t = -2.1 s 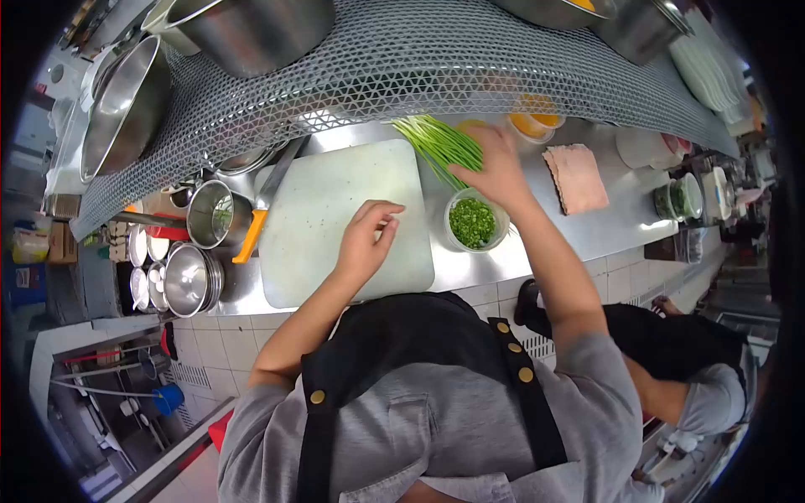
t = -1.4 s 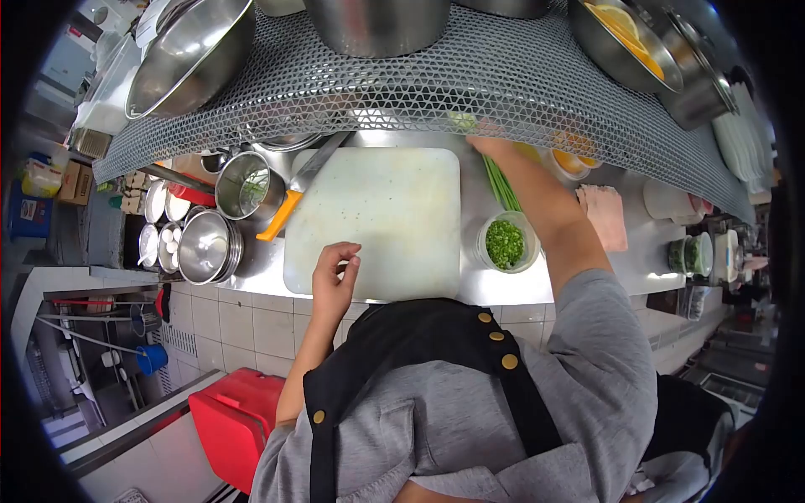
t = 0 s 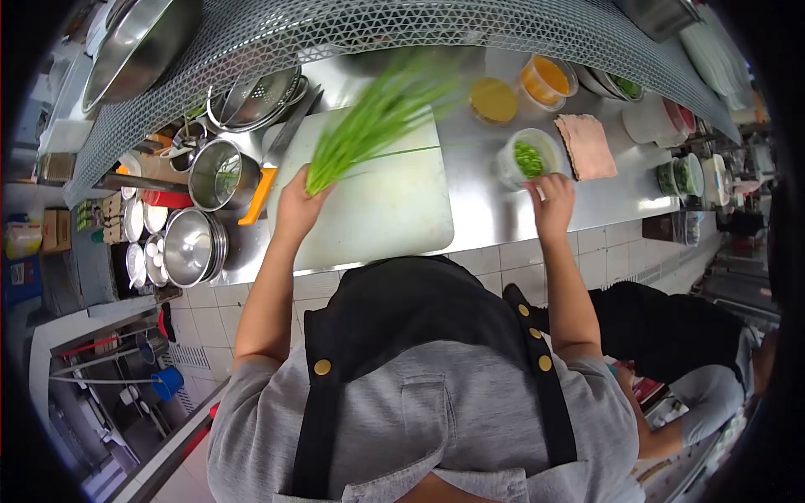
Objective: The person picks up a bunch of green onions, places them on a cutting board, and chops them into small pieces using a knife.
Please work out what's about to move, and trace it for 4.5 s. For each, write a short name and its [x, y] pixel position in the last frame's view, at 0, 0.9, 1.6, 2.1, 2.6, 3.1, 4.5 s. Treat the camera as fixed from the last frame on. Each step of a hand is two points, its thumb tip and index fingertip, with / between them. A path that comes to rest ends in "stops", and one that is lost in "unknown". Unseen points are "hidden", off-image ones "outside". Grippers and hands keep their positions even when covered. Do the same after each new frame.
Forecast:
bunch of green onions: [371, 123] [403, 198] [396, 195] [394, 192] [405, 194] [398, 201] [405, 194]
knife with orange handle: [273, 160] [273, 160] [273, 160] [273, 160] [273, 160] [273, 160] [302, 193]
clear plastic tub of chopped green onions: [530, 158] [563, 151] stops
left hand: [328, 183]/[319, 171] [347, 221]/[340, 181] [313, 201]/[307, 177] [318, 214]/[304, 187] [328, 206]/[323, 176] [312, 202]/[306, 178] [298, 228]/[288, 228]
right hand: [525, 187]/[535, 181] [418, 150]/[415, 145] [358, 227]/[347, 174] [357, 220]/[348, 176] [354, 218]/[346, 177] [373, 195]/[372, 182] [350, 207]/[343, 191]

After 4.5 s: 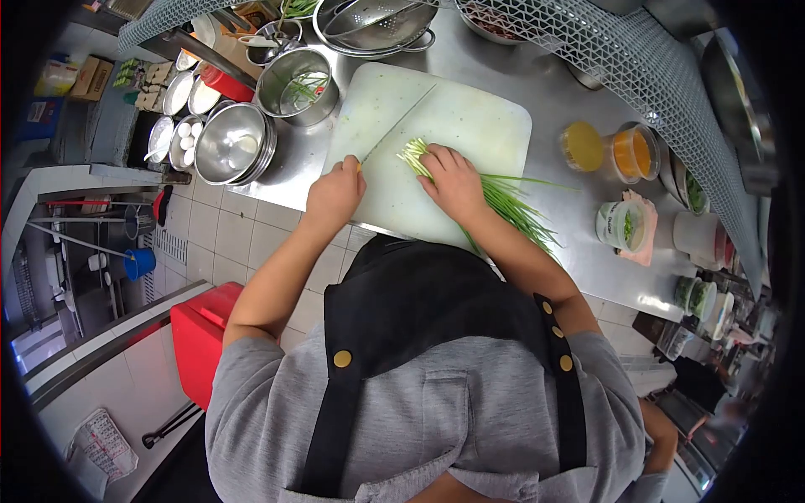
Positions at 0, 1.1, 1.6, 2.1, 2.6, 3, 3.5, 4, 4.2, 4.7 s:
knife with orange handle: [380, 142] [406, 144] [406, 143] [411, 146] [417, 138] [409, 147] [417, 143] [420, 140] [412, 144] [414, 136]
left hand: [360, 175]/[350, 170] [383, 166]/[376, 161] [382, 165]/[374, 162] [383, 169]/[379, 166] [393, 166]/[386, 162] [386, 170]/[381, 166] [390, 170]/[383, 166] [397, 165]/[388, 162] [391, 163]/[384, 158] [391, 155]/[386, 146]

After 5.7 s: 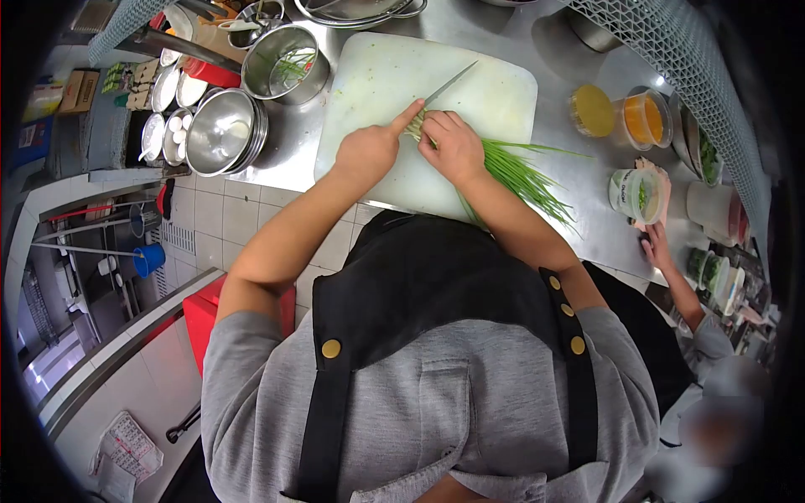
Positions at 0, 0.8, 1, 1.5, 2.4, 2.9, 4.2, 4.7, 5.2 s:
knife with orange handle: [418, 109] [416, 116] [415, 111] [415, 117] [427, 113] [427, 110] [429, 115] stops
left hand: [385, 139]/[415, 99] [391, 147]/[421, 108] [391, 139]/[420, 99] [391, 147]/[421, 107] [399, 144]/[426, 108] [401, 142]/[429, 104] [406, 142]/[427, 104] [406, 138]/[400, 137] [401, 148]/[397, 144]

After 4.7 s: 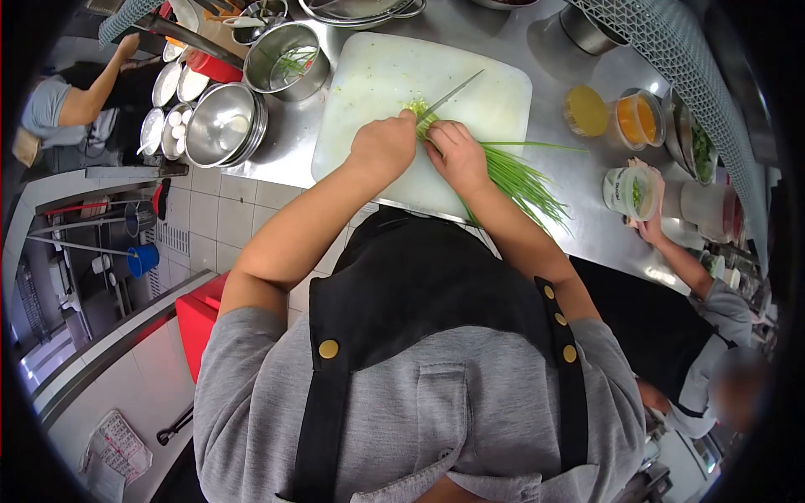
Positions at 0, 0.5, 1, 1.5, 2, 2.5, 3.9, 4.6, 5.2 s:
left hand: [403, 132]/[397, 131] [398, 142]/[395, 139] [403, 137]/[398, 133] [402, 134]/[398, 131] [398, 136]/[395, 134] [405, 137]/[402, 133] [402, 146]/[398, 141] [414, 144]/[408, 139] [400, 134]/[396, 129]

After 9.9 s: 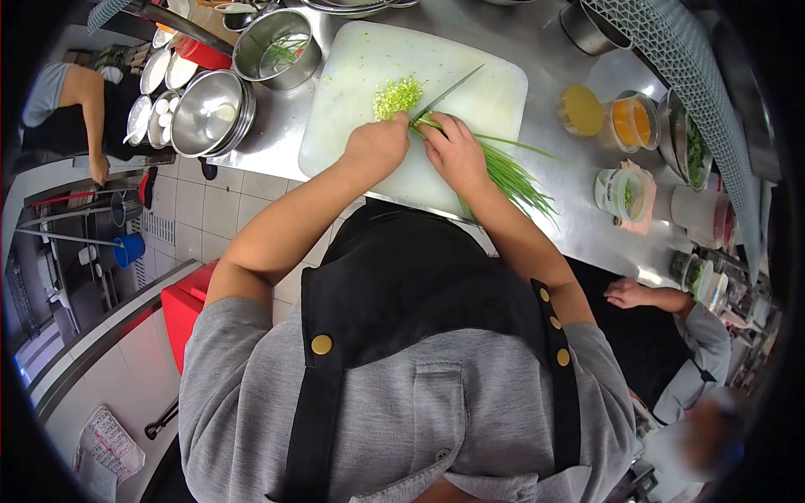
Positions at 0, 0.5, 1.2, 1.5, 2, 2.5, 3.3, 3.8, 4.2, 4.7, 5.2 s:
knife with orange handle: [420, 113] [425, 111] [429, 108] [418, 119] [426, 116] [432, 111] [430, 116] [410, 100] [422, 106] stops
right hand: [427, 145]/[422, 129] [427, 143]/[432, 128] [431, 139]/[430, 133] [427, 135]/[427, 127] [428, 136]/[429, 129] [429, 135]/[429, 129] [437, 155]/[437, 146] [420, 136]/[418, 120] [426, 139]/[435, 122] [428, 137]/[429, 131] [433, 129]/[432, 123]

